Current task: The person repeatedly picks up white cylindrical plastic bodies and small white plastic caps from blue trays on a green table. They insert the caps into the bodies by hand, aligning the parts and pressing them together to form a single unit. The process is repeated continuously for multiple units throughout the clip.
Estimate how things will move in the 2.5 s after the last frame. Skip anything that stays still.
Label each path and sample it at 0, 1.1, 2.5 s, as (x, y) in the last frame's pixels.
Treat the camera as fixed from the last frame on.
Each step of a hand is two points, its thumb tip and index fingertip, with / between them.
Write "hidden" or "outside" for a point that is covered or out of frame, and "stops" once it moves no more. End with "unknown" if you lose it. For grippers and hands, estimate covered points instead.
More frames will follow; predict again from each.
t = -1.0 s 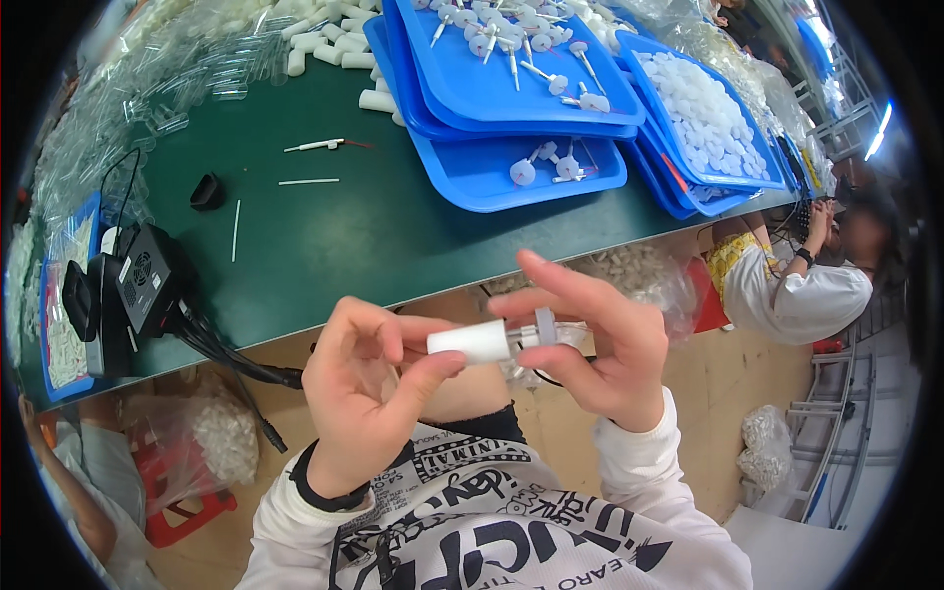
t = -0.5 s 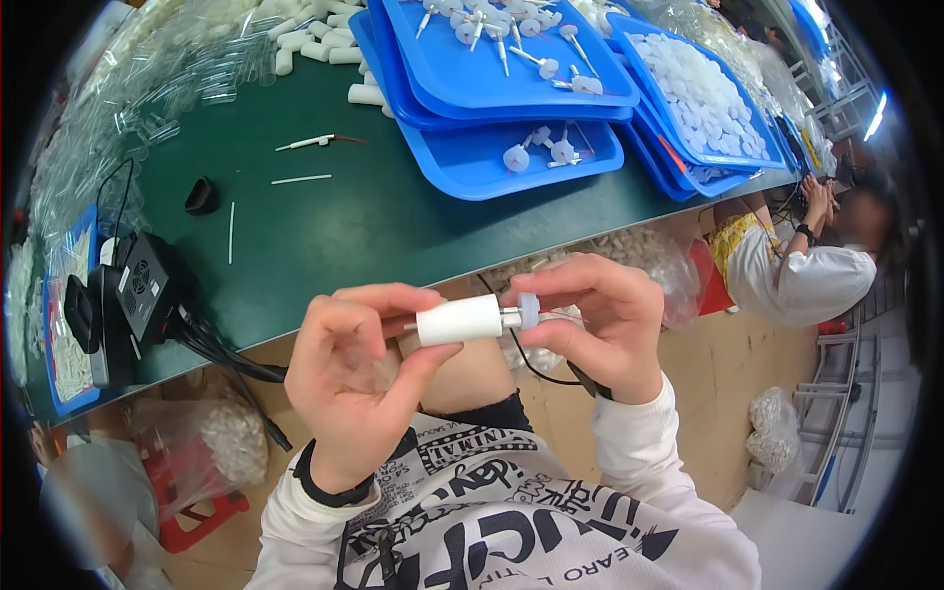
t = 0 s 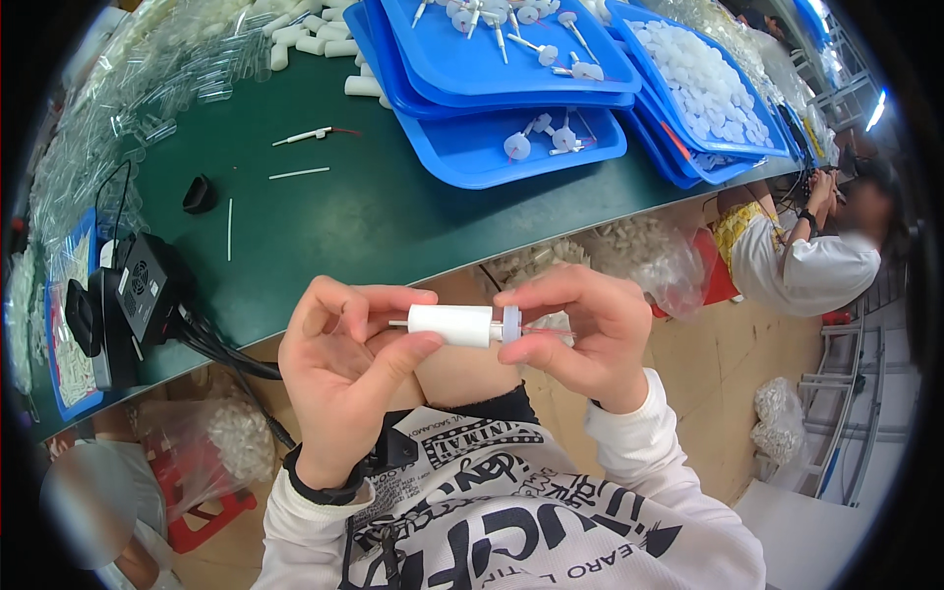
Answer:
white cylindrical body: (450, 324) (493, 323) (483, 325)
white plastic cap with stem: (510, 324) (546, 305) (529, 317)
clear plastic tube: hidden (415, 367) (427, 338)
left hand: (427, 340)/(364, 334) (462, 356)/(444, 318) (459, 347)/(441, 313)
right hand: (498, 344)/(510, 300) (515, 315)/(515, 291) (495, 335)/(488, 307)

